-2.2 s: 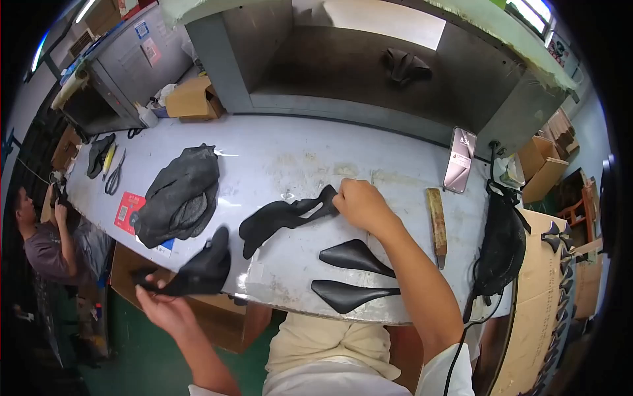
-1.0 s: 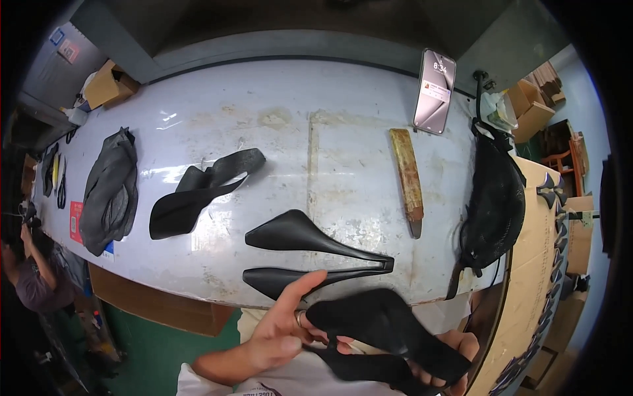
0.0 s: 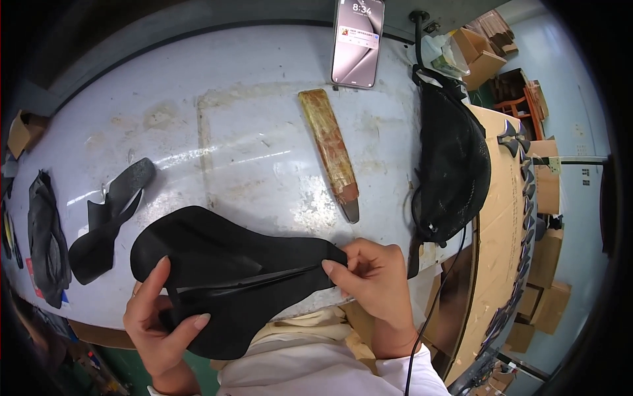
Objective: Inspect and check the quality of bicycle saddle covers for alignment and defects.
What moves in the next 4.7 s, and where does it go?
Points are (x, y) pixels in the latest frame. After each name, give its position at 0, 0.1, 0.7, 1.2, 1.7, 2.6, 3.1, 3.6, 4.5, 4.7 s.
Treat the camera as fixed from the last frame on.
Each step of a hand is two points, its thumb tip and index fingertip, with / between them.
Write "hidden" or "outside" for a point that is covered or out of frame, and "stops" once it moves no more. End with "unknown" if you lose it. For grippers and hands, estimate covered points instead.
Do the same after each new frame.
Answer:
black flexible saddle cover: (232, 272) (233, 272) (235, 264) (218, 277) outside outside (346, 391) outside (343, 394) (353, 391)
black split saddle shell: (232, 288) (232, 288) hidden hidden (330, 339) (333, 375) (378, 321) (400, 357) (413, 344) (400, 338)
left hand: (203, 322)/(161, 262) (203, 324)/(160, 262) (185, 299)/(124, 258) (152, 300)/(156, 273) outside (201, 365)/(199, 351) (240, 354)/(249, 345) (254, 371)/(260, 362) (272, 367)/(279, 359) (279, 370)/(281, 361)
right hand: (330, 266)/(338, 270) (330, 266)/(337, 269) (326, 261)/(335, 252) (351, 286)/(332, 282) (399, 319)/(299, 327) (390, 371)/(381, 352) (314, 338)/(326, 336) (346, 351)/(340, 331) (303, 359)/(308, 368) (310, 360)/(307, 367)

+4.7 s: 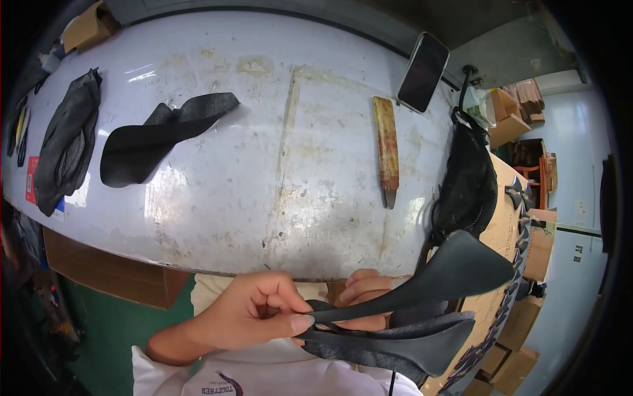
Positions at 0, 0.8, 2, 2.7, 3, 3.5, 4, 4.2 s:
black flexible saddle cover: (371, 353) (386, 315) (363, 321) (369, 318) (370, 288) (352, 301) (330, 354) (337, 346)
black split saddle shell: (420, 302) (388, 259) (333, 270) (339, 268) (345, 266) (327, 291) (324, 310) (324, 315)
left hand: (304, 321)/(306, 313) (291, 316)/(314, 284) (304, 277)/(292, 211) (308, 270)/(300, 212) (314, 280)/(300, 219) (301, 302)/(302, 232) (290, 316)/(302, 252) (292, 339)/(307, 259)
right hand: (326, 323)/(332, 322) (347, 286)/(350, 280) (299, 320)/(307, 303) (301, 302)/(315, 286) (304, 289)/(321, 274) (339, 308)/(343, 285) (342, 308)/(356, 302) (330, 313)/(351, 308)

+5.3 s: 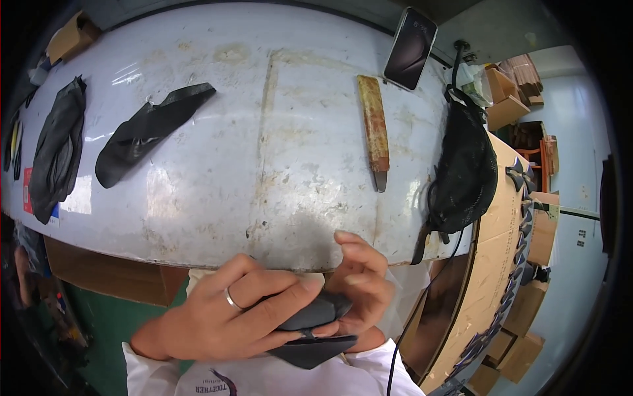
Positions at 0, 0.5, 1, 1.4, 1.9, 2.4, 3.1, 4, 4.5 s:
black flexible saddle cover: (334, 305) (290, 214) (316, 319) (292, 247) (312, 246) (278, 241) (346, 266) (363, 313) (317, 313)
black split saddle shell: (307, 327) (286, 265) (327, 290) (271, 302) (287, 322) (177, 236) (278, 319) (306, 353) (291, 357)
left hand: (297, 329)/(313, 285) (267, 294)/(183, 188) (294, 324)/(230, 240) (200, 324)/(206, 294) (257, 350)/(240, 345) (184, 353)/(145, 296) (259, 341)/(265, 254) (279, 370)/(318, 336) (284, 343)/(301, 247)
right hand: (301, 333)/(339, 285) (370, 296)/(351, 281) (317, 342)/(314, 331) (358, 294)/(323, 289) (356, 294)/(352, 290) (396, 312)/(354, 303) (301, 319)/(284, 291) (329, 333)/(321, 321) (310, 320)/(295, 309)

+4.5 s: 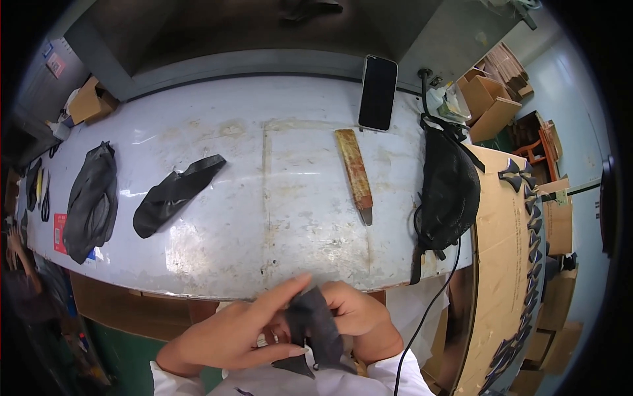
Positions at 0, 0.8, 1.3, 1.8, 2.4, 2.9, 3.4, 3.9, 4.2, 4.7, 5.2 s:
black flexible saddle cover: (316, 325) (335, 338) (329, 331) (335, 328) (334, 336) (340, 337) (345, 322) (336, 307) (338, 305) (354, 292) (348, 301)
black split saddle shell: (297, 361) (284, 352) (281, 358) (290, 356) (293, 362) (307, 361) (311, 347) (305, 345) (313, 343) (327, 319) (326, 328)
left hand: (292, 352)/(296, 272) (280, 367)/(309, 324) (285, 357)/(316, 322) (291, 352)/(317, 320) (290, 358)/(317, 326) (303, 355)/(328, 326) (289, 348)/(309, 313) (286, 342)/(304, 309) (293, 342)/(310, 305) (289, 337)/(300, 293) (291, 341)/(308, 304)
right hand: (312, 332)/(300, 324) (341, 331)/(315, 332) (320, 334)/(311, 323) (335, 320)/(318, 340) (317, 330)/(321, 322) (320, 340)/(323, 329) (335, 342)/(335, 325) (304, 337)/(301, 318) (316, 321)/(308, 316) (306, 343)/(298, 332) (326, 319)/(291, 330)

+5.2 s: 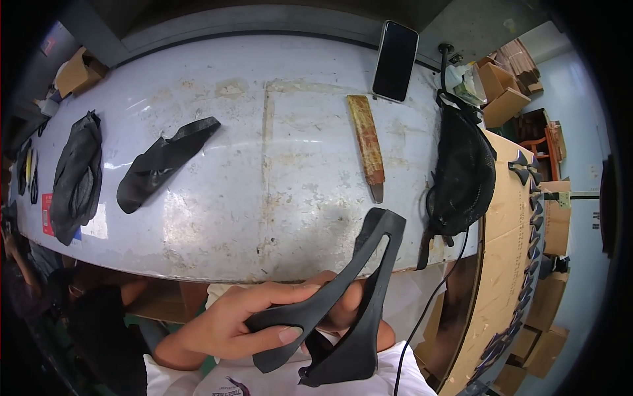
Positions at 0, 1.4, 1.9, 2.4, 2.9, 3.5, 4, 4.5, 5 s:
black flexible saddle cover: (358, 292) (319, 210) (278, 194) (253, 183) (277, 200) (312, 204) (242, 209) (309, 234) (314, 247)
black split saddle shell: (331, 322) (304, 245) (276, 230) (256, 217) (265, 236) (255, 219) (204, 255) (290, 229) hidden
left hand: (292, 335)/(312, 293) (276, 290)/(248, 227) (258, 265)/(199, 212) (245, 255)/(192, 203) (268, 268)/(243, 213) (258, 252)/(198, 182) (246, 263)/(267, 232) (294, 290)/(297, 247) (303, 305)/(320, 239)
right hand: (333, 314)/(292, 322) (299, 272)/(273, 283) (305, 302)/(306, 333) (305, 353)/(305, 283) (342, 283)/(365, 238) (330, 263)/(344, 262) (351, 260)/(319, 238) (329, 248)/(324, 248) (330, 267)/(334, 265)

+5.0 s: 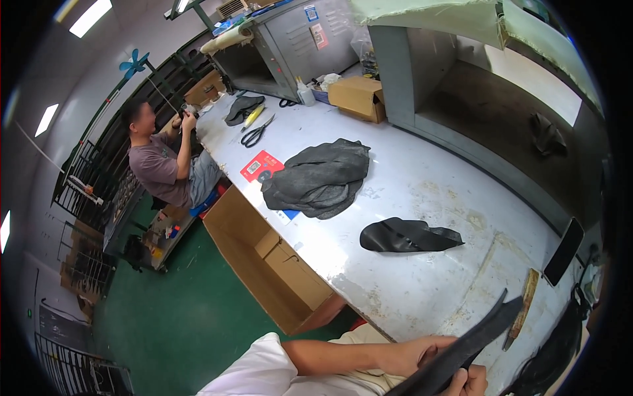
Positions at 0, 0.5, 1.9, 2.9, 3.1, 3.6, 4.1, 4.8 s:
black flexible saddle cover: (465, 351) (447, 351) (397, 346) (426, 360) (388, 325) (395, 353) (411, 362) (405, 364)
left hand: (443, 378)/(471, 349) (443, 374)/(462, 356) (423, 372)/(418, 375) (387, 387)/(395, 385) (423, 319)/(441, 299) (426, 307)/(452, 304) (428, 333)/(445, 314) (431, 353)/(449, 325)
right hand: (459, 369)/(458, 371) (472, 359)/(462, 370) (433, 365)/(425, 381) (464, 374)/(443, 364) (462, 368)/(434, 358) (425, 355)/(419, 357) (440, 338)/(441, 344) (457, 341)/(452, 345)

